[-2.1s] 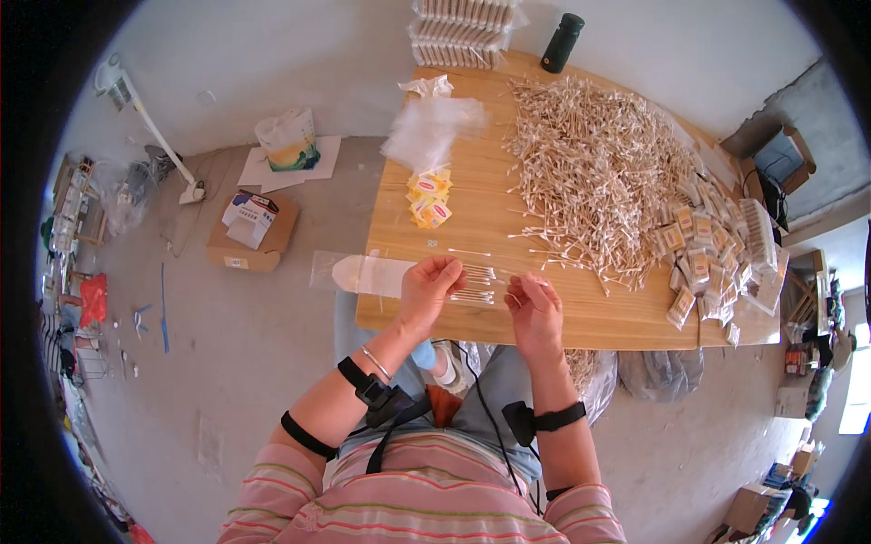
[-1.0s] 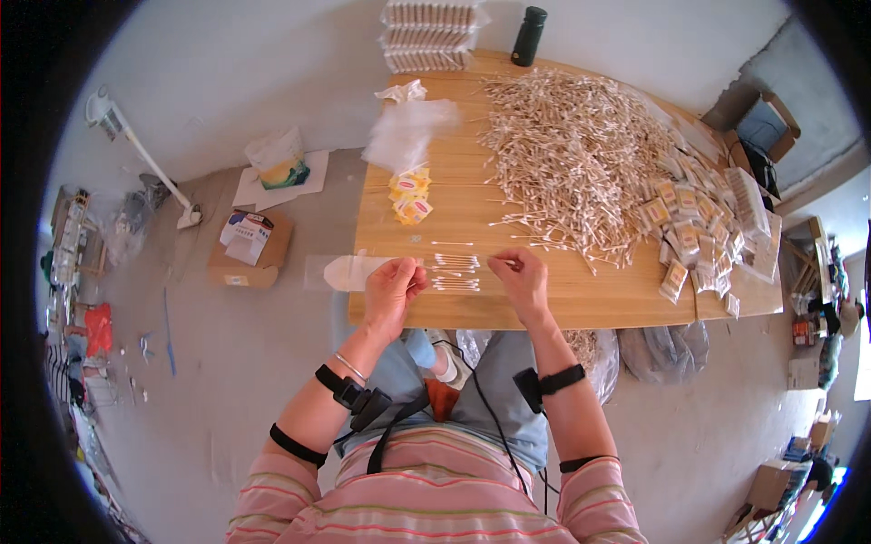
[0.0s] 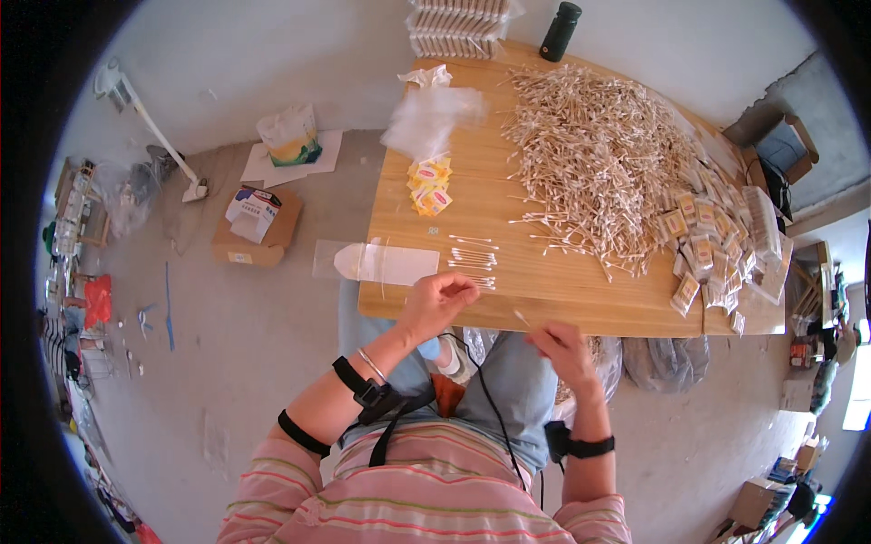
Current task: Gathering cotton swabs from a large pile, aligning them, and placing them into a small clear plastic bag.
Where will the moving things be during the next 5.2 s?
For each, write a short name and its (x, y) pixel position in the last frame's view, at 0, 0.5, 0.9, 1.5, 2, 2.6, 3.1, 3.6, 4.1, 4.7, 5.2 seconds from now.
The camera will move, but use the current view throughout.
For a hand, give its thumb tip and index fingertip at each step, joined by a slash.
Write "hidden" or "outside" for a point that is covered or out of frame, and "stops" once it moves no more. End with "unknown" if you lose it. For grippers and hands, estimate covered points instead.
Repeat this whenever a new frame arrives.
bunch of cotton swabs: (472, 264) (472, 264) (463, 270) (466, 267) (472, 267) (472, 267) (472, 267) (472, 267) (472, 267) (455, 259) (466, 259)
single cotton swab: hidden hidden hidden hidden (474, 266) (485, 291) (489, 299) (494, 307) hidden hidden hidden
left hand: (475, 291)/(474, 289) (466, 290)/(444, 238) (467, 289)/(444, 244) (446, 266)/(442, 245) (465, 260)/(468, 249) (475, 282)/(489, 283) (482, 287)/(494, 286) (485, 297)/(495, 299) (437, 270)/(435, 251) (436, 246)/(432, 225) (435, 248)/(444, 228)
right hand: (536, 334)/(531, 342) (515, 292)/(518, 287) (480, 266)/(479, 261) (487, 265)/(483, 258) (481, 275)/(478, 270) (489, 305)/(480, 305) (489, 310)/(481, 309) (492, 315)/(483, 320) (576, 351)/(577, 348) (481, 264)/(476, 245) (494, 253)/(497, 232)

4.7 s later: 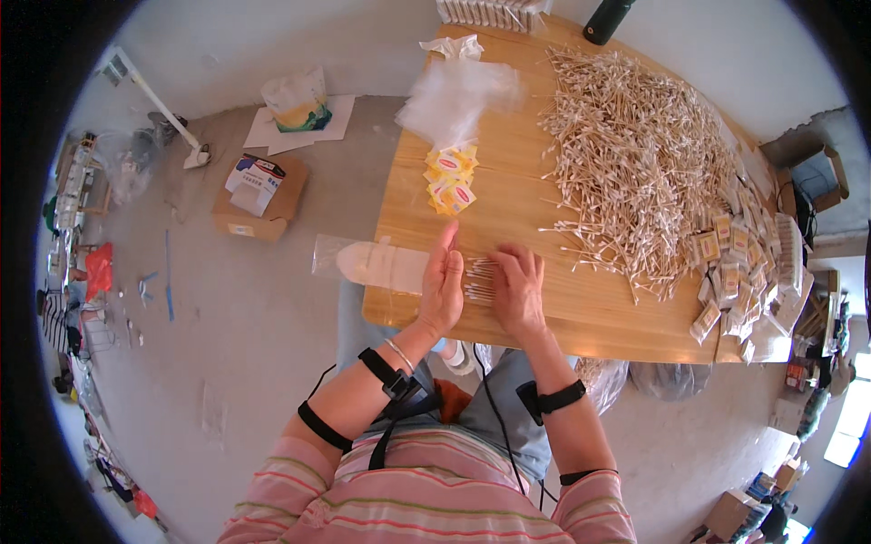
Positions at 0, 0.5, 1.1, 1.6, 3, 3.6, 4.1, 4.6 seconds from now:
right hand: (502, 271)/(499, 249) (519, 261)/(525, 238) (521, 268)/(519, 248) (526, 277)/(536, 248) (555, 250)/(561, 255) (529, 246)/(524, 240) (505, 266)/(497, 253) (520, 262)/(521, 237)

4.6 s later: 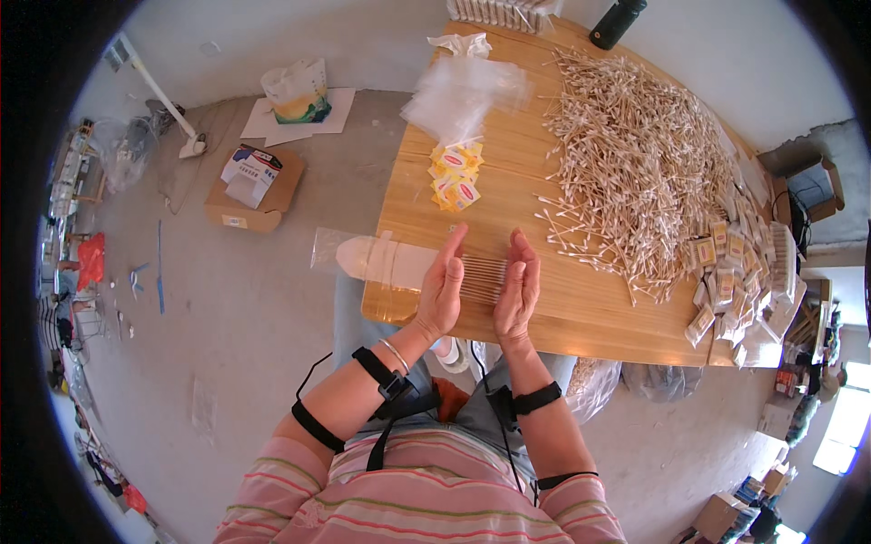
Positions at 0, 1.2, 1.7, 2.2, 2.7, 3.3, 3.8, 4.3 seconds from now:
left hand: (454, 258)/(460, 227) (448, 259)/(458, 227) (447, 254)/(459, 225) (460, 310)/(457, 278) (470, 331)/(466, 290) (479, 331)/(466, 278) (486, 327)/(465, 274) (489, 319)/(466, 269)
right hand: (521, 261)/(521, 236) (507, 271)/(516, 242) (454, 309)/(489, 262) (446, 311)/(489, 257) unknown

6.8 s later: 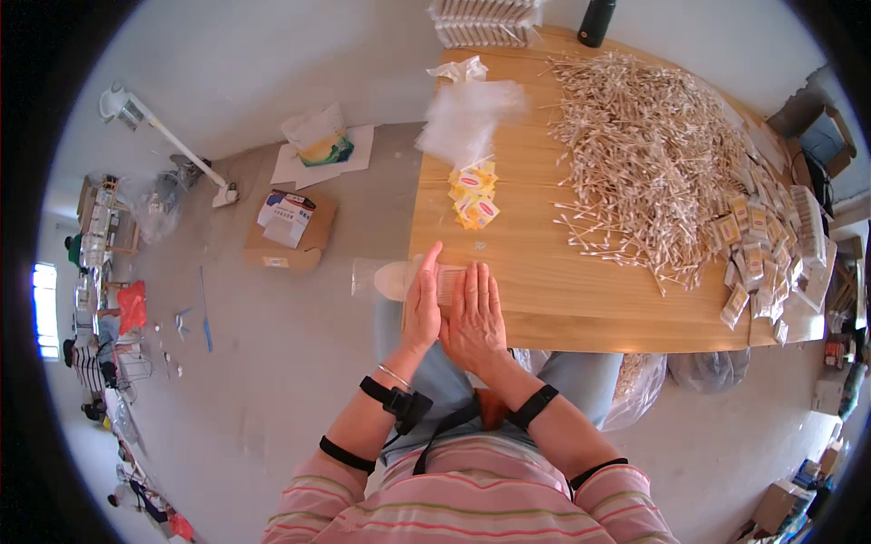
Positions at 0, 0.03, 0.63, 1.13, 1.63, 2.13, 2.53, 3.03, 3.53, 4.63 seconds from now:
bunch of cotton swabs: (453, 286) (451, 287) (444, 286) (431, 285) (404, 284) (389, 281) (381, 283) (397, 282) stops
left hand: (425, 272)/(435, 246) (422, 272)/(432, 245) (418, 278)/(429, 248) (394, 301)/(394, 251) (397, 299)/(400, 260) (380, 271)/(388, 270) (394, 264)/(403, 269) stops
right hand: (443, 319)/(465, 276) (441, 318)/(462, 276) (436, 326)/(458, 279) (426, 324)/(449, 276) (404, 319)/(423, 273) (394, 320)/(414, 269) (390, 320)/(404, 269) (421, 304)/(445, 259) (484, 228)/(500, 202) (500, 213)/(506, 217)

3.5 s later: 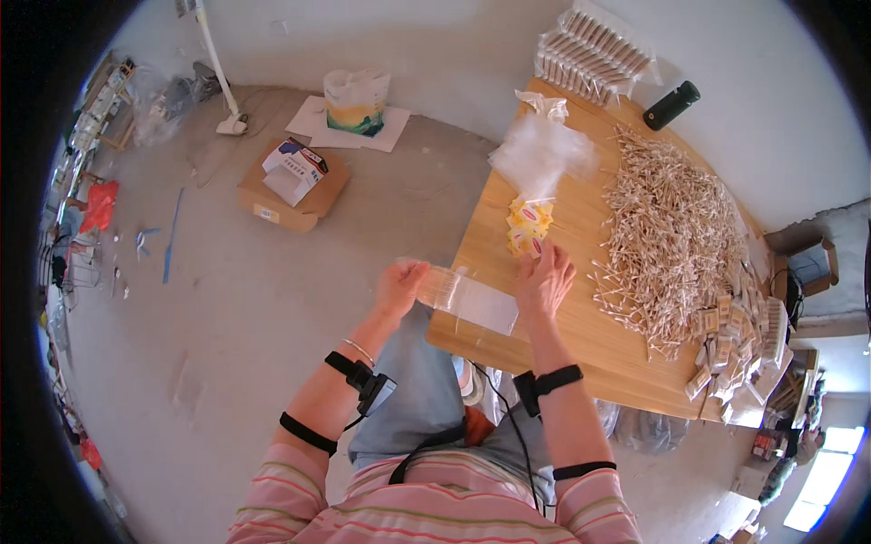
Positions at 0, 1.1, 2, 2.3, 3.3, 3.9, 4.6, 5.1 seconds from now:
yellow paper label: (533, 246) (535, 257) (448, 291) (437, 291) (446, 290) stops
bunch of cotton swabs: hidden hidden hidden hidden (598, 305) (587, 307) (573, 305) (568, 311)
left hand: (425, 264)/(428, 274) (427, 263)/(428, 274) (432, 261)/(437, 271) (429, 263)/(433, 273) (417, 248)/(409, 224) (573, 289)/(575, 280) (585, 278)/(593, 266) (551, 308)/(555, 298)
right hand: (521, 259)/(542, 241) (544, 252)/(546, 257) (457, 281)/(462, 289) (453, 285)/(456, 292) (578, 316)/(588, 303) (564, 338)/(580, 316) (573, 331)/(579, 319) (576, 329)/(585, 314)

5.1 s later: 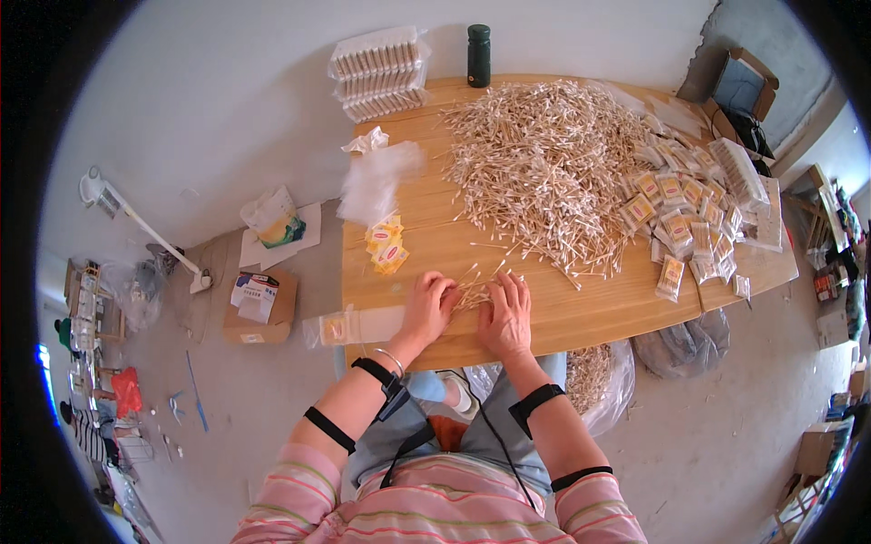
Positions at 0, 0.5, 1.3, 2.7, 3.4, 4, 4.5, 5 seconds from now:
bunch of cotton swabs: (472, 292) (465, 293) (468, 308) (455, 300) (453, 291) (454, 293) (444, 289) hidden
left hand: (456, 298)/(454, 287) (457, 307)/(454, 288) (463, 315)/(462, 310) (451, 320)/(436, 287) (471, 313)/(457, 267) (470, 328)/(461, 279) (419, 302)/(405, 279) (417, 301)/(407, 279)
right hand: (489, 304)/(489, 286) (486, 304)/(481, 279) (499, 270)/(499, 263) (484, 304)/(482, 276) (484, 301)/(492, 272) (488, 299)/(492, 276) (435, 312)/(446, 269) unknown

